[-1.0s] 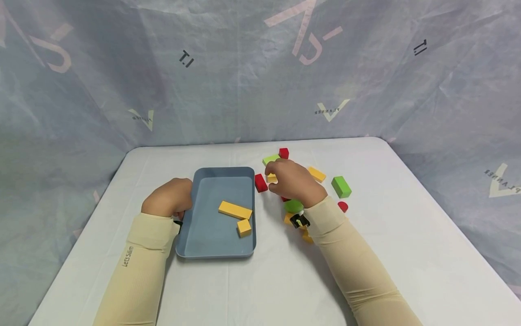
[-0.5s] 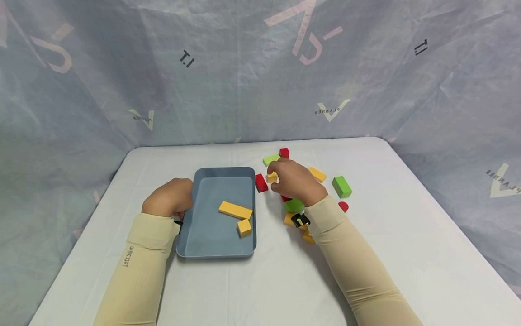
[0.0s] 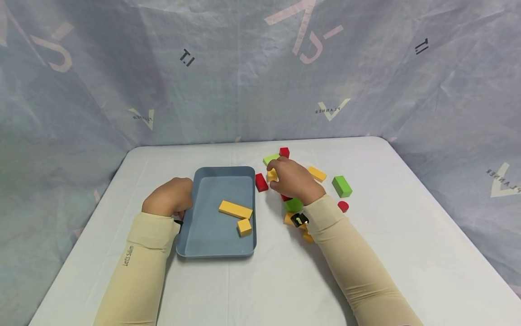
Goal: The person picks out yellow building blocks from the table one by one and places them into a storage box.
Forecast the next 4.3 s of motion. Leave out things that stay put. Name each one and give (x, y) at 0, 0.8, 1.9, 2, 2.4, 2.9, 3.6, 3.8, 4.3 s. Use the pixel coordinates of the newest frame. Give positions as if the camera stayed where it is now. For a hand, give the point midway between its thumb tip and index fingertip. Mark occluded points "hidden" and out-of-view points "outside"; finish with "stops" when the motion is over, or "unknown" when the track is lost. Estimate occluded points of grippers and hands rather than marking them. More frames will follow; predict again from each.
small yellow cube: (273, 177) (271, 178) (272, 183) (272, 184) (274, 188) (275, 185) (271, 180) (269, 178) (264, 175)
right hand: (271, 179) (268, 181) (271, 187) (272, 189) (275, 191) (274, 187) (268, 183) (266, 184) (260, 181)

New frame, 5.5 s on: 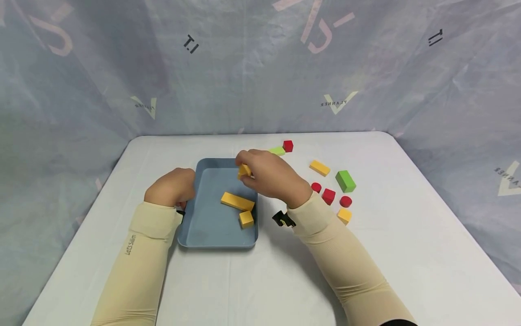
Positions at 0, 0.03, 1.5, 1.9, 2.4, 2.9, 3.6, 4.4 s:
small yellow cube: (245, 170) (244, 170) (242, 194) (241, 196) (241, 197) (244, 197) (245, 201) (245, 201)
right hand: (240, 173) (239, 173) (239, 197) (239, 199) (241, 202) (241, 200) (257, 183) (277, 172)

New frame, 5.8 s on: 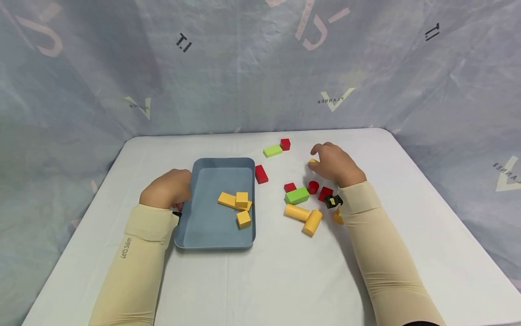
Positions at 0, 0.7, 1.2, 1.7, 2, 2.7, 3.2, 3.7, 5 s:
flat yellow rectangular block: (314, 162) (315, 165) (314, 168) (316, 169) (317, 170) (318, 166) (315, 161) (302, 154) (267, 165)
right hand: (312, 160) (314, 168) (314, 173) (314, 176) (313, 177) (312, 170) (307, 166) (296, 162) (267, 174)

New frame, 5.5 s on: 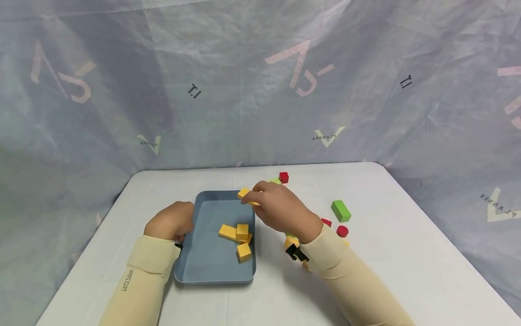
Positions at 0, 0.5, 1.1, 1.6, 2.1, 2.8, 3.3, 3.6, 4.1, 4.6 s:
flat yellow rectangular block: (248, 197) (231, 210) (221, 229) (218, 234) (218, 239) (220, 254) stops
right hand: (249, 206) (234, 221) (223, 239) (219, 244) (218, 249) (221, 253) (223, 253) (224, 249) (233, 240) (242, 230)

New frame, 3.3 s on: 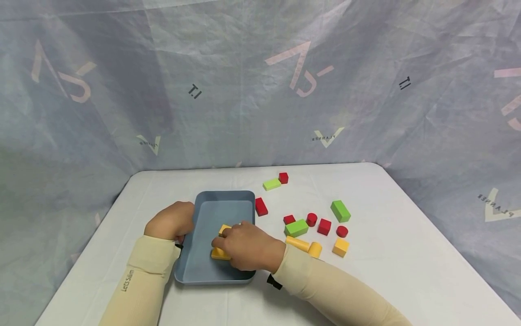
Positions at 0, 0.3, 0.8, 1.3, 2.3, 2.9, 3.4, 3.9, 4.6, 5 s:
right hand: (223, 253) (224, 249) (234, 240) (243, 230) (266, 224) (284, 235) (287, 241) (288, 244) (290, 249) (291, 249)

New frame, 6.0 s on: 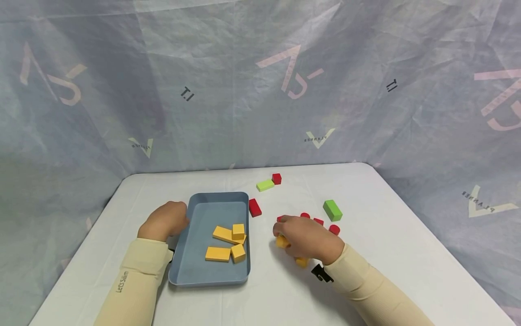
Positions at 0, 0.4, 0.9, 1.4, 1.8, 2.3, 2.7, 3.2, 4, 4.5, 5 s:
yellow cylinder block: (283, 242) (277, 241) (272, 233) (263, 230) (257, 229) (246, 228) (240, 230) (228, 235) (215, 248) (211, 251) (209, 252)
right hand: (284, 245) (277, 243) (271, 236) (262, 232) (256, 231) (246, 230) (239, 231) (227, 237) (215, 250) (212, 254) (211, 254)

